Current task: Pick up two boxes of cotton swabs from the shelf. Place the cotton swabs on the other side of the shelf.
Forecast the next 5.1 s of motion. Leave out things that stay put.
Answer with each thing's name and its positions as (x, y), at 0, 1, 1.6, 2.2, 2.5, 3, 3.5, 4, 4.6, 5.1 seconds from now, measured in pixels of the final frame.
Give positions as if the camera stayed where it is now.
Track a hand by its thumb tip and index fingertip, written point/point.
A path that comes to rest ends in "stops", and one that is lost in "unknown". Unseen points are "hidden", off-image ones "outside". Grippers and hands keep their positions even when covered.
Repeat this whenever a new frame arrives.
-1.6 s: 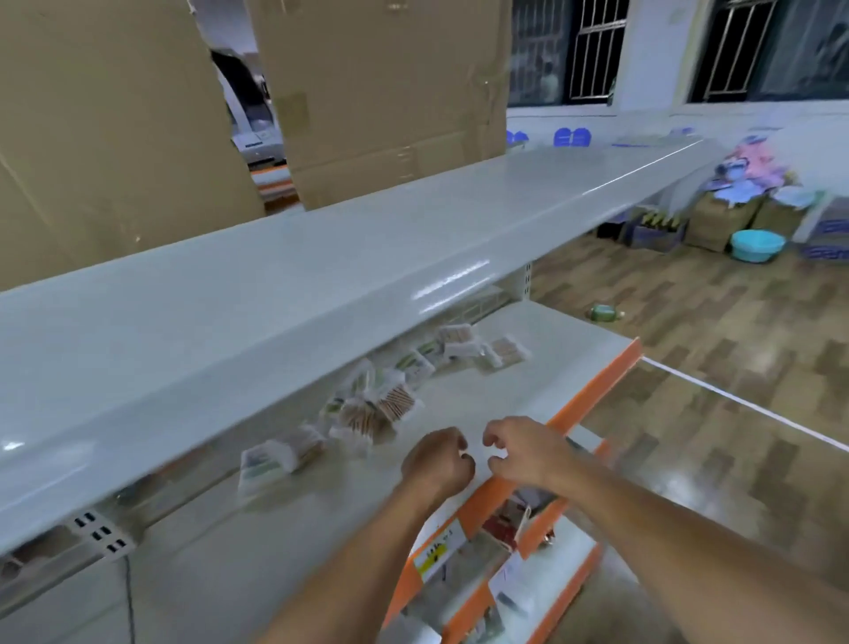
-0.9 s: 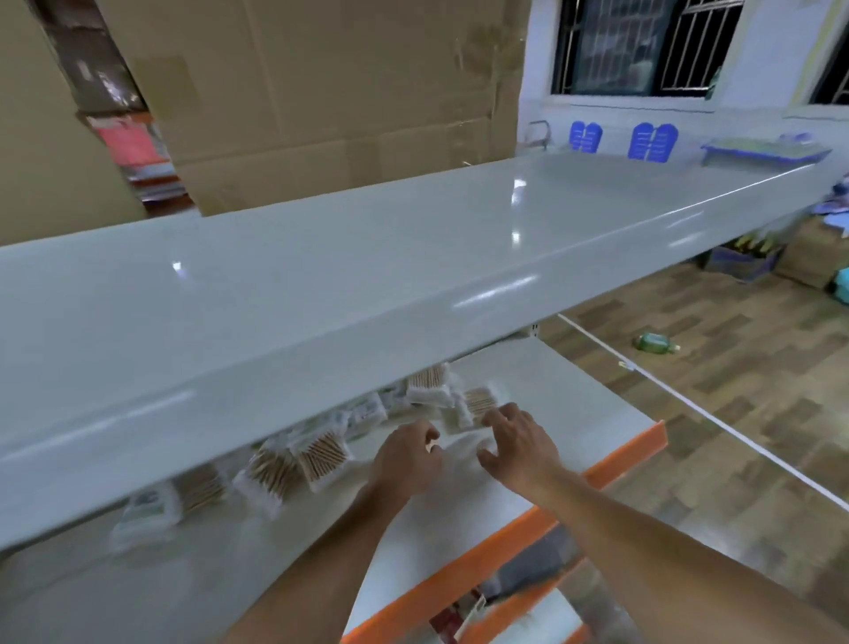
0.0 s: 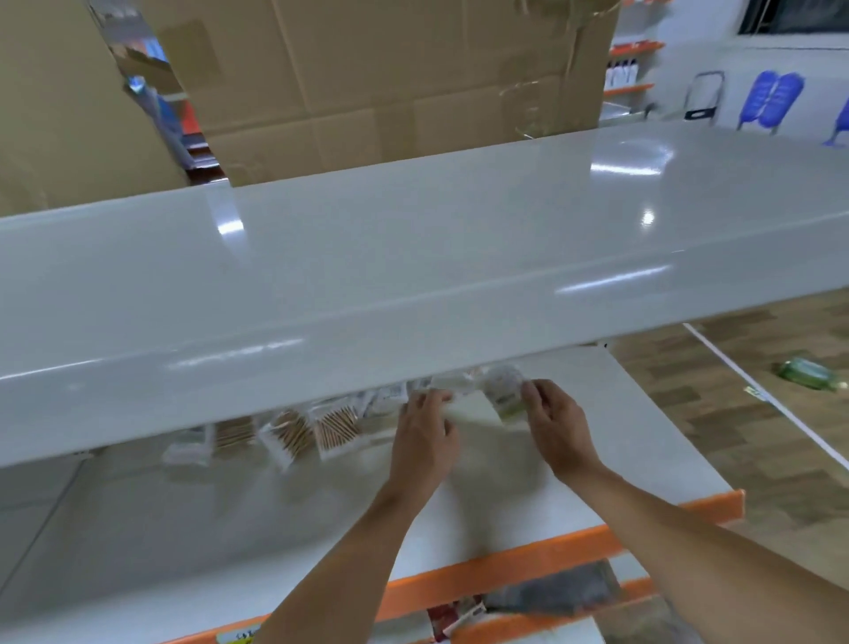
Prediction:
cotton swab pack with green label: hidden (465, 412) (442, 433) (419, 460) (375, 486) (285, 522) (114, 591) outside outside outside
cotton swab pack with green label: (504, 389) (512, 410) (522, 419) (490, 431) (449, 451) (362, 479) (196, 522) outside outside outside
left hand: (443, 425)/(450, 398) (449, 407)/(454, 396) (442, 428)/(433, 417) (429, 473)/(411, 458) (376, 503)/(357, 477) (280, 543)/(249, 531) (97, 615)/(73, 604) outside outside outside
right hand: (527, 386)/(517, 400) (520, 422)/(512, 411) (526, 417)/(517, 407) (492, 431)/(485, 401) (450, 451)/(451, 433) (362, 484)/(358, 465) (190, 524)/(182, 507) outside outside outside

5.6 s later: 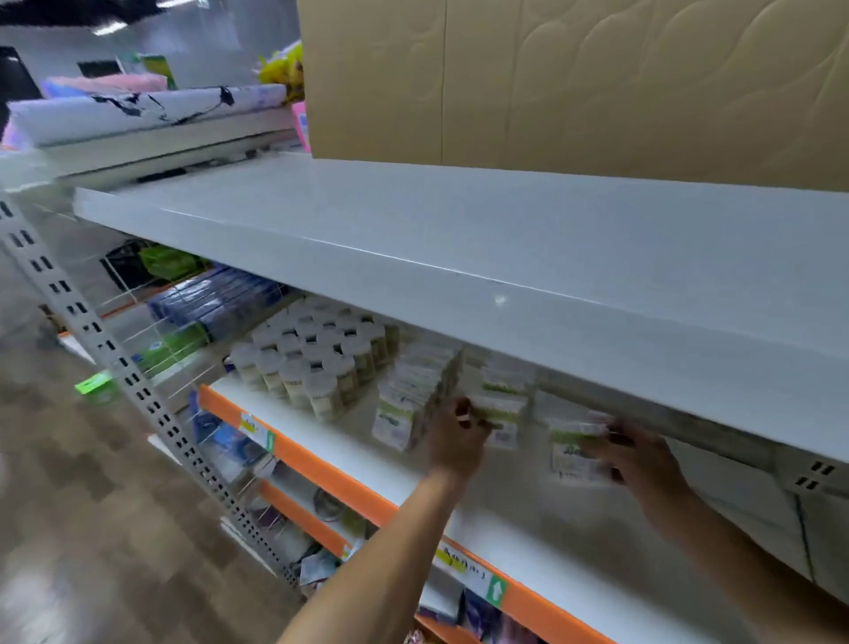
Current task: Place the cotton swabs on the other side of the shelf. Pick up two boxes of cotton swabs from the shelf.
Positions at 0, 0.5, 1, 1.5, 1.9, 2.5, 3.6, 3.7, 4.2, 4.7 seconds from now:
cotton swab pack with green label: (580, 451) (532, 444) (497, 420) (490, 416) stops
left hand: (487, 421)/(479, 411) (491, 411)/(483, 391) (464, 441)/(462, 418) (489, 475)/(505, 470) (576, 507)/(597, 507) outside outside outside outside outside
right hand: (581, 446)/(584, 431) (535, 450)/(546, 428) (495, 426)/(515, 409) (507, 418)/(539, 410) (633, 542)/(647, 513) outside outside outside outside outside

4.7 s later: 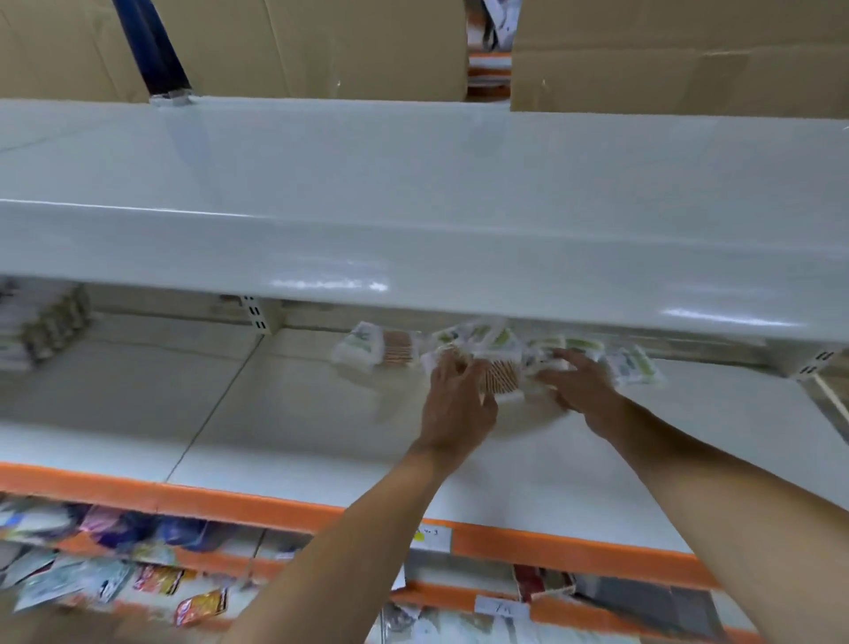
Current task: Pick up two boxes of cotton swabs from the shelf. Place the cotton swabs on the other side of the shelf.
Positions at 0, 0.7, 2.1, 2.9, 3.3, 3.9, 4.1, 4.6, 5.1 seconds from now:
cotton swab pack with green label: (499, 374) (489, 378) (355, 404) (46, 486) outside outside outside outside outside
cotton swab pack with green label: (544, 359) (544, 424) (429, 388) (151, 434) (27, 441) outside (8, 363) (39, 352) outside
left hand: (486, 397)/(488, 366) (513, 393)/(452, 359) (339, 418)/(333, 412) (16, 520)/(25, 504) outside outside outside outside outside
right hand: (535, 375)/(546, 354) (555, 435)/(561, 434) (438, 407)/(433, 397) (165, 440)/(159, 434) (47, 449)/(37, 441) (1, 395)/outside (21, 372)/(14, 365) (47, 367)/(46, 363) outside/(5, 373)

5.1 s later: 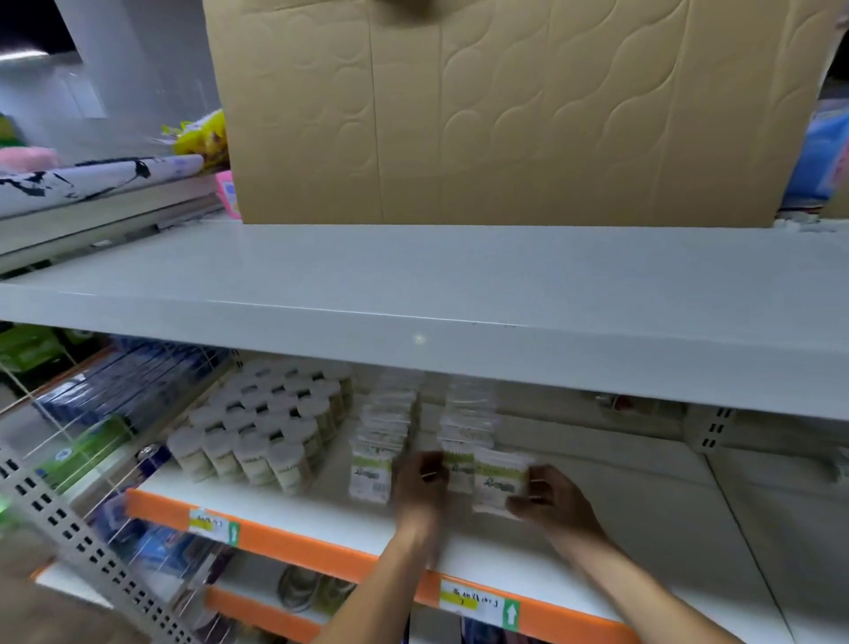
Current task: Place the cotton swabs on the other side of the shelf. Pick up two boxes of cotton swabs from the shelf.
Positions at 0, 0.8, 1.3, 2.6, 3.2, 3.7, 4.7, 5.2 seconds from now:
cotton swab pack with green label: (501, 482) (461, 478) stops
left hand: (444, 469)/(451, 458) (432, 515)/(433, 491) (476, 537)/(486, 529) outside outside outside outside outside
right hand: (509, 508)/(516, 487) (466, 496)/(481, 476) (510, 506)/(522, 488) outside outside outside outside outside

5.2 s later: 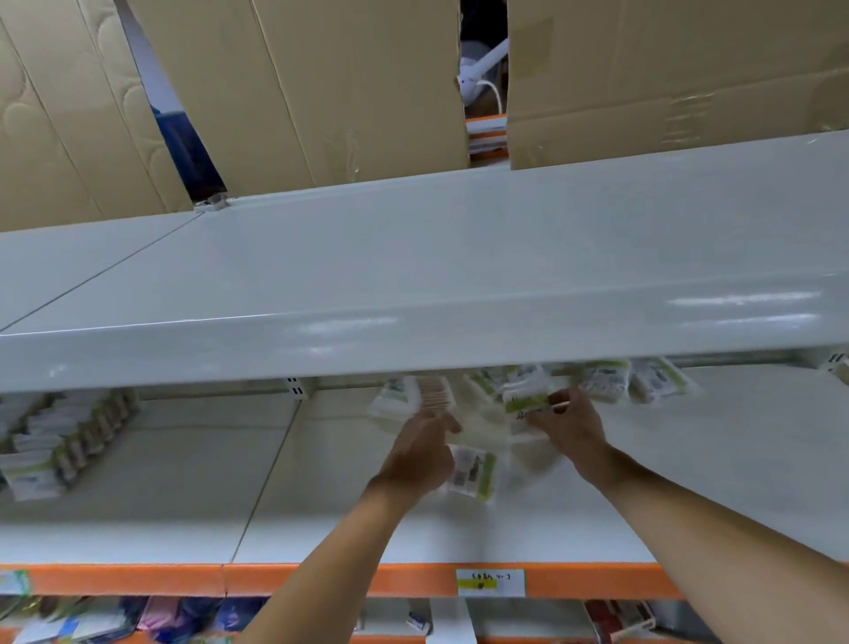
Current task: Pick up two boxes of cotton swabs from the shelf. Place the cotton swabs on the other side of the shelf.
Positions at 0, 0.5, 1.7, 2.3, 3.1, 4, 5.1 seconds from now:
cotton swab pack with green label: (470, 473) (468, 478) (229, 477) (173, 444) (192, 399) (185, 386) hidden
cotton swab pack with green label: (528, 408) (531, 439) (285, 464) (222, 445) (171, 419) (166, 401) (171, 402)
left hand: (440, 448)/(458, 427) (464, 479)/(470, 440) (202, 499)/(167, 511) (134, 458)/(111, 457) (161, 403)/(149, 395) (135, 393)/(138, 390) (135, 441)/(154, 429)
right hand: (524, 418)/(547, 404) (529, 444)/(539, 428) (282, 469)/(287, 456) (216, 452)/(226, 438) (165, 428)/(175, 415) (162, 413)/(169, 399) (168, 412)/(191, 399)

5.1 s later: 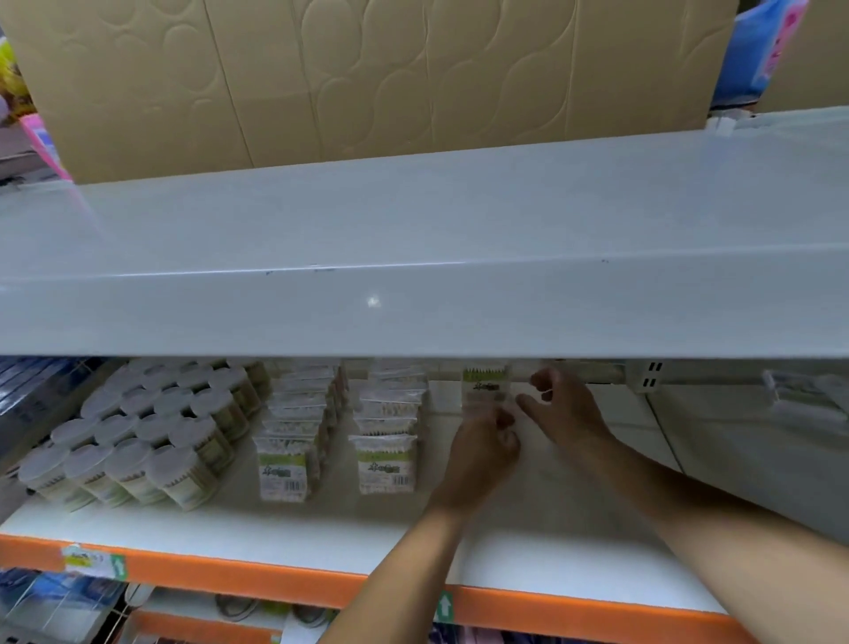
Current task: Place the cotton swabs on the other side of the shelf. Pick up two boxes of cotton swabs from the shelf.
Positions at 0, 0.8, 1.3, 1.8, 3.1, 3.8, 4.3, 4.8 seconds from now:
left hand: (506, 432)/(513, 418) (760, 491)/(765, 482) outside outside outside outside outside outside
right hand: (514, 397)/(532, 384) (797, 526)/(779, 487) outside outside outside outside outside outside

